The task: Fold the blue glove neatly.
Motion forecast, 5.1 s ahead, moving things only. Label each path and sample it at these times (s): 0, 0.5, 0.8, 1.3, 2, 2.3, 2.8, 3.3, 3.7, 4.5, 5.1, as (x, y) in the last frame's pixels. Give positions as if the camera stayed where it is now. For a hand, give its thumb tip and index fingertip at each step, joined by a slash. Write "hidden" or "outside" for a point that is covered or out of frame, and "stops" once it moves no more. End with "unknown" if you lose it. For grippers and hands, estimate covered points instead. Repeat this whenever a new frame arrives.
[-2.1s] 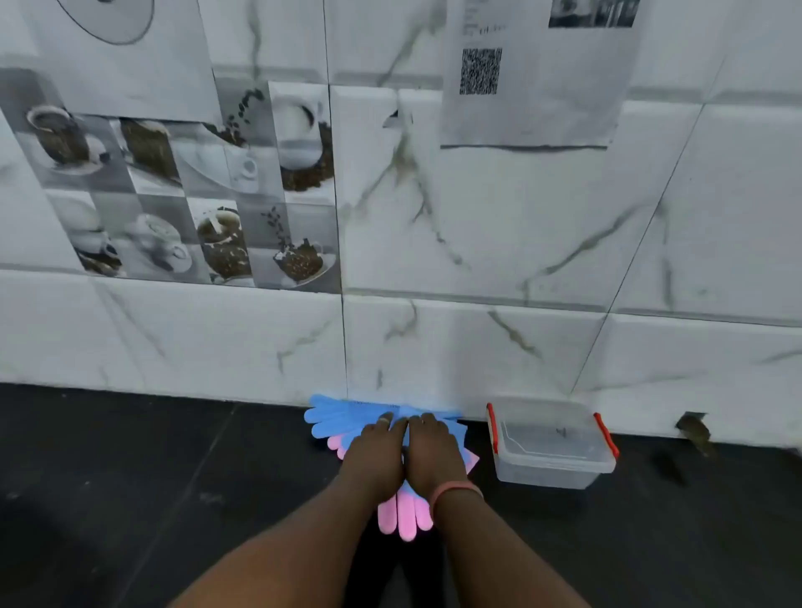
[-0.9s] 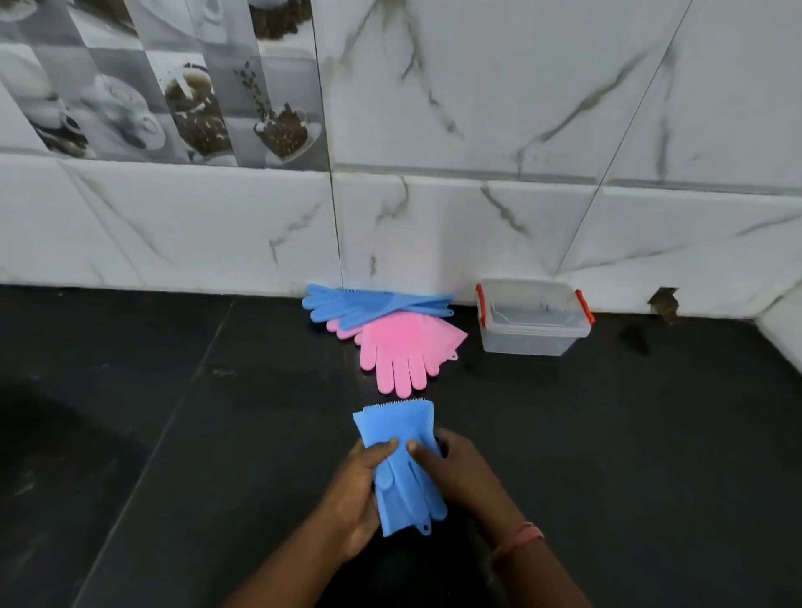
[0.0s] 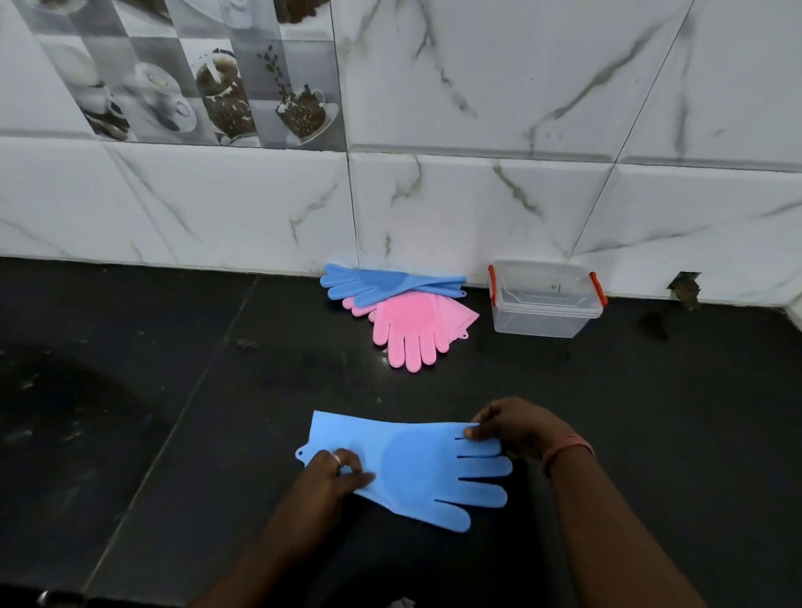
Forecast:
blue silicone glove: (403, 464) (416, 444) (400, 448) stops
blue silicone glove: (388, 285) (388, 285) (388, 285) (388, 285) (388, 285) (388, 285) (387, 275) (303, 333) (348, 315) (387, 361) (376, 385)
left hand: (349, 484)/(370, 471) (354, 500)/(389, 459) (406, 451)/(406, 409) (359, 445)/(348, 413) (364, 426)/(344, 398) (356, 415)/(342, 402) (342, 399)/(337, 406) (299, 322)/(338, 318) (388, 346)/(377, 330) (286, 334)/(366, 325) (253, 358)/(314, 346)
right hand: (466, 446)/(474, 437) (483, 396)/(493, 381) (392, 451)/(400, 409) (437, 432)/(459, 400) (364, 353)/(368, 338) (357, 325)/(355, 308) (358, 276)/(353, 271) (374, 307)/(362, 332) (367, 383)/(367, 341) (473, 366)/(426, 364) (440, 413)/(431, 397)

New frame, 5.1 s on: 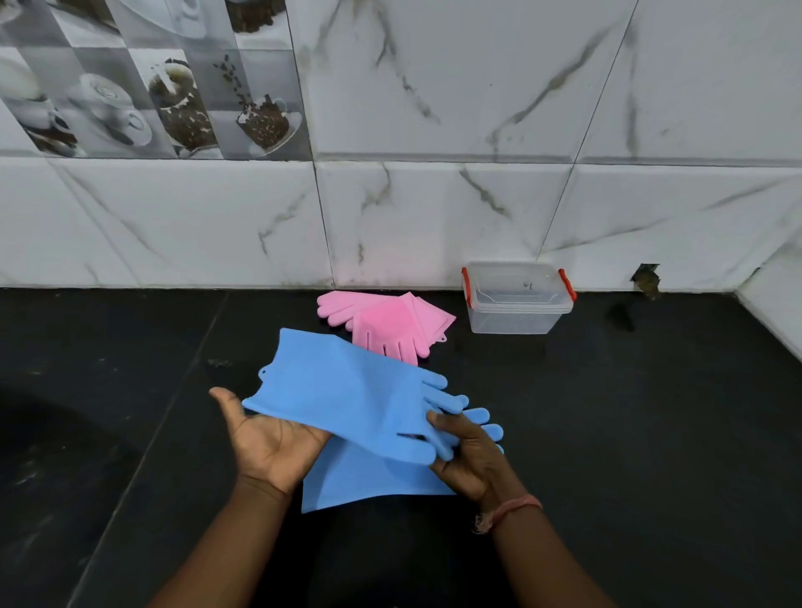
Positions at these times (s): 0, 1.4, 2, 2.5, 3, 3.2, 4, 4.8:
blue silicone glove: (357, 395) (396, 448) (397, 452) (397, 451) (392, 453) (395, 452) (388, 453) (384, 453)
left hand: (226, 377)/(290, 360) (324, 436)/(332, 430) (318, 447)/(317, 446) (311, 455)/(303, 459) (311, 487)/(298, 485) (312, 493)/(300, 491) (289, 473)/(292, 470) (359, 446)/(349, 409)
right hand: (424, 419)/(414, 403) (473, 421)/(483, 413) (483, 419)/(497, 410) (509, 418)/(511, 408) (451, 491)/(459, 464) (458, 484)/(461, 467) (395, 439)/(411, 441) (385, 430)/(407, 392)

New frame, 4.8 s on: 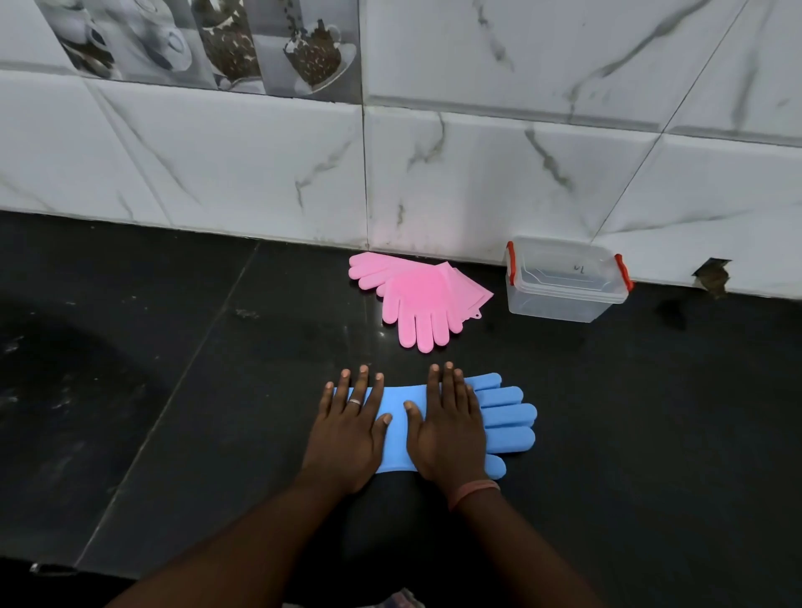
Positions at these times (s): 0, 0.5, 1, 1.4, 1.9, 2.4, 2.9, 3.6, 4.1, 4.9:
blue silicone glove: hidden hidden hidden hidden (408, 459) (447, 441) (461, 445) (470, 435) stops
blue silicone glove: (407, 426) (407, 426) (407, 426) (411, 428) (442, 422) (491, 413) (514, 413) (508, 388) (521, 402) (530, 419)
left hand: (382, 416)/(375, 377) (359, 408)/(321, 376) (349, 407)/(322, 397) (362, 408)/(340, 412) (381, 383)/(378, 381) (456, 377)/(454, 373) (478, 382)/(455, 375) (478, 352)/(467, 375) (471, 399)/(468, 381) (469, 403)/(475, 375)
right hand: (411, 403)/(437, 367) (421, 405)/(449, 372) (412, 395)/(425, 358) (416, 403)/(425, 360) (419, 397)/(427, 366) (459, 398)/(450, 403) (457, 404)/(457, 378) (479, 405)/(488, 419) (509, 410)/(504, 426) (476, 416)/(487, 381)

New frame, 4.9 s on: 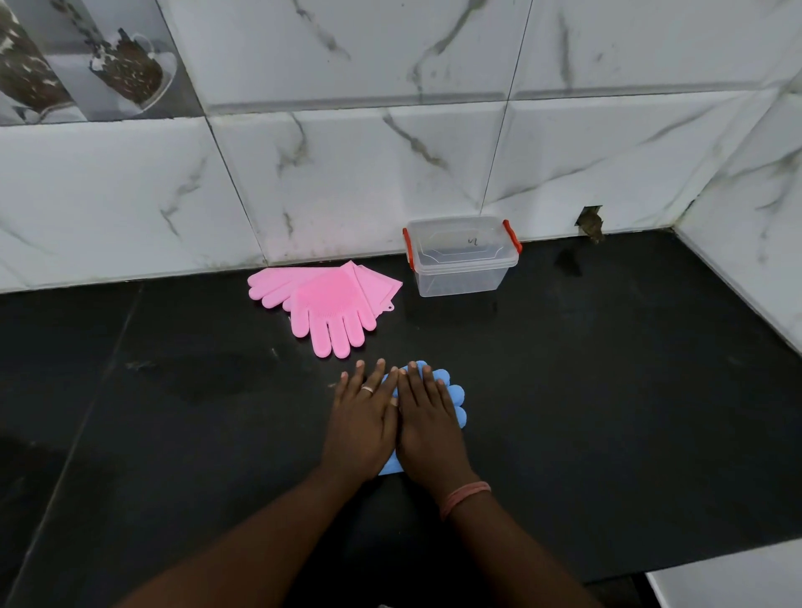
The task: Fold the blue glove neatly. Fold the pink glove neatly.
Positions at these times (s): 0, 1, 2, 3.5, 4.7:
blue silicone glove: (401, 424) (386, 425) (432, 391) (481, 355) (481, 355)
pink silicone glove: (331, 302) (331, 302) (331, 302) (331, 302) (319, 364)
left hand: (391, 398)/(394, 367) (393, 394)/(377, 392) (423, 356)/(424, 360) (362, 326)/(357, 312) (211, 363)/(278, 388)
right hand: (400, 408)/(405, 371) (411, 400)/(425, 359) (462, 360)/(436, 359) (414, 320)/(417, 307) (369, 325)/(350, 307)

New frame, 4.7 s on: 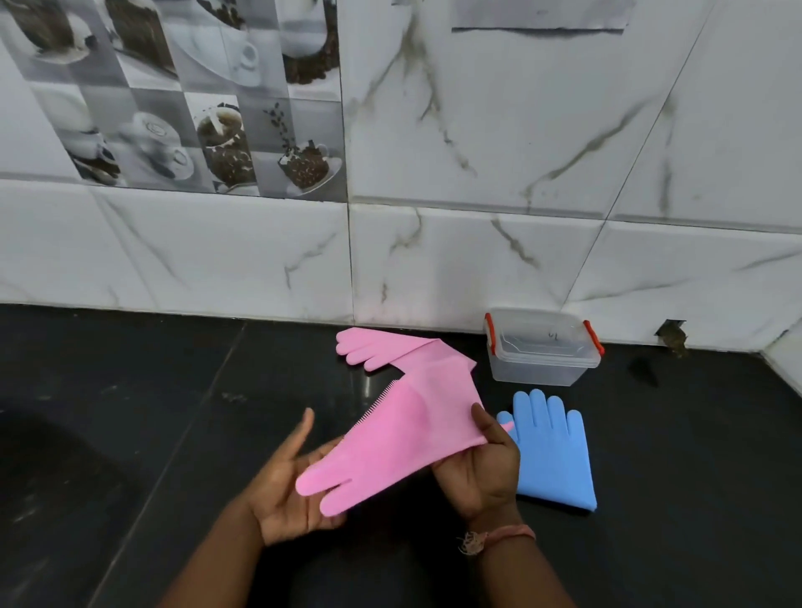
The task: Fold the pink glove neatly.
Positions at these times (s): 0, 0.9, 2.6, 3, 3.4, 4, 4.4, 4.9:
pink silicone glove: (407, 432) (378, 484) (432, 521) stops
pink silicone glove: (401, 350) (401, 350) hidden (445, 402) (408, 432) (384, 476) (389, 480) (388, 481)
left hand: (316, 412)/(363, 448) (350, 438)/(358, 416) (327, 381)/(381, 409) (341, 399)/(390, 418) (349, 447)/(357, 439) (303, 457)/(316, 456) (307, 464)/(314, 463) (310, 457)/(308, 459)
right hand: (467, 405)/(447, 384) (410, 458)/(415, 441) unknown

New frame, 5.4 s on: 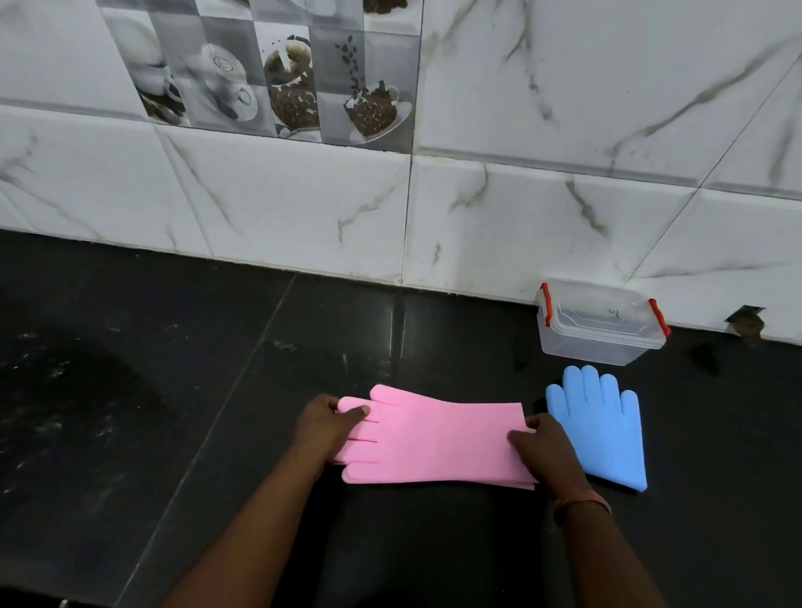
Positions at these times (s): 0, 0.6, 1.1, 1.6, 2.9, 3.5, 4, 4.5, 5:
pink silicone glove: (501, 484) (501, 484) (501, 484) (501, 484) (501, 484) (501, 484) (501, 484) (419, 471) (449, 444)
pink silicone glove: (431, 439) (423, 439) (423, 439) (423, 439) (423, 439) (423, 439) (426, 438) (426, 434) (484, 440)
left hand: (365, 409)/(350, 413) (358, 399)/(365, 376) (404, 441)/(388, 401) (398, 437)/(386, 397) (334, 425)/(339, 430) (348, 416)/(329, 418) (348, 400)/(336, 408) (370, 396)/(359, 403) (450, 369)/(437, 376)
right hand: (513, 433)/(522, 425) (460, 421)/(467, 404) (428, 434)/(442, 398) (447, 436)/(483, 399) (480, 434)/(511, 419) (448, 434)/(474, 401) (423, 427)/(439, 384) (423, 428)/(434, 386) (425, 401)/(423, 392)

